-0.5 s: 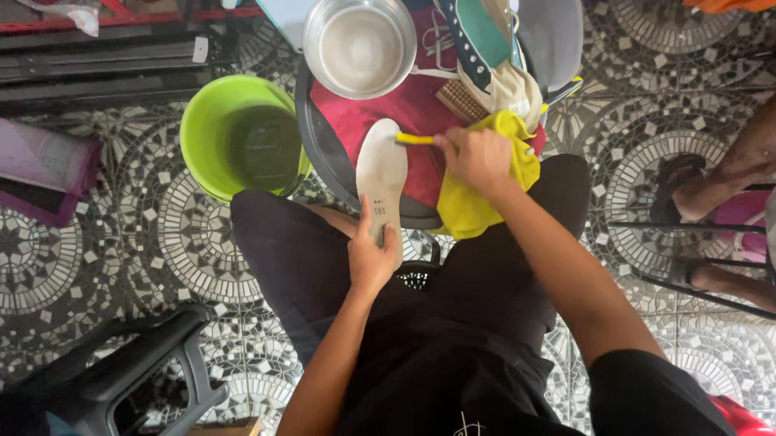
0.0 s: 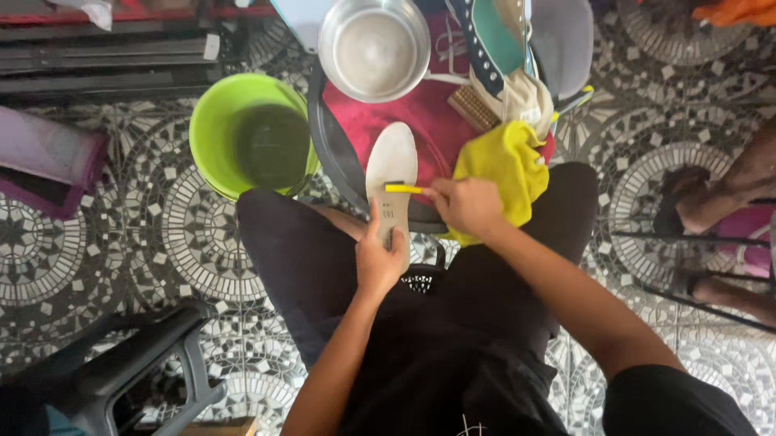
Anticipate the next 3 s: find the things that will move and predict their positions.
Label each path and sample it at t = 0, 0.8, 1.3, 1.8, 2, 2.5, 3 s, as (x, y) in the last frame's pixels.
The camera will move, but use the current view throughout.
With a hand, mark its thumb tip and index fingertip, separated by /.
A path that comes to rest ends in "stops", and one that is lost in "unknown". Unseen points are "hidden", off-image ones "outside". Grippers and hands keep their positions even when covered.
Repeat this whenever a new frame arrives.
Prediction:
yellow toothbrush: (410, 190) (412, 130) (418, 123) (421, 130) (411, 139) (397, 157) (391, 166)
right hand: (427, 192)/(439, 197) (428, 133)/(445, 144) (433, 127)/(450, 138) (436, 135)/(449, 145) (431, 144)/(441, 152) (420, 160)/(434, 169) (408, 169)/(420, 175)

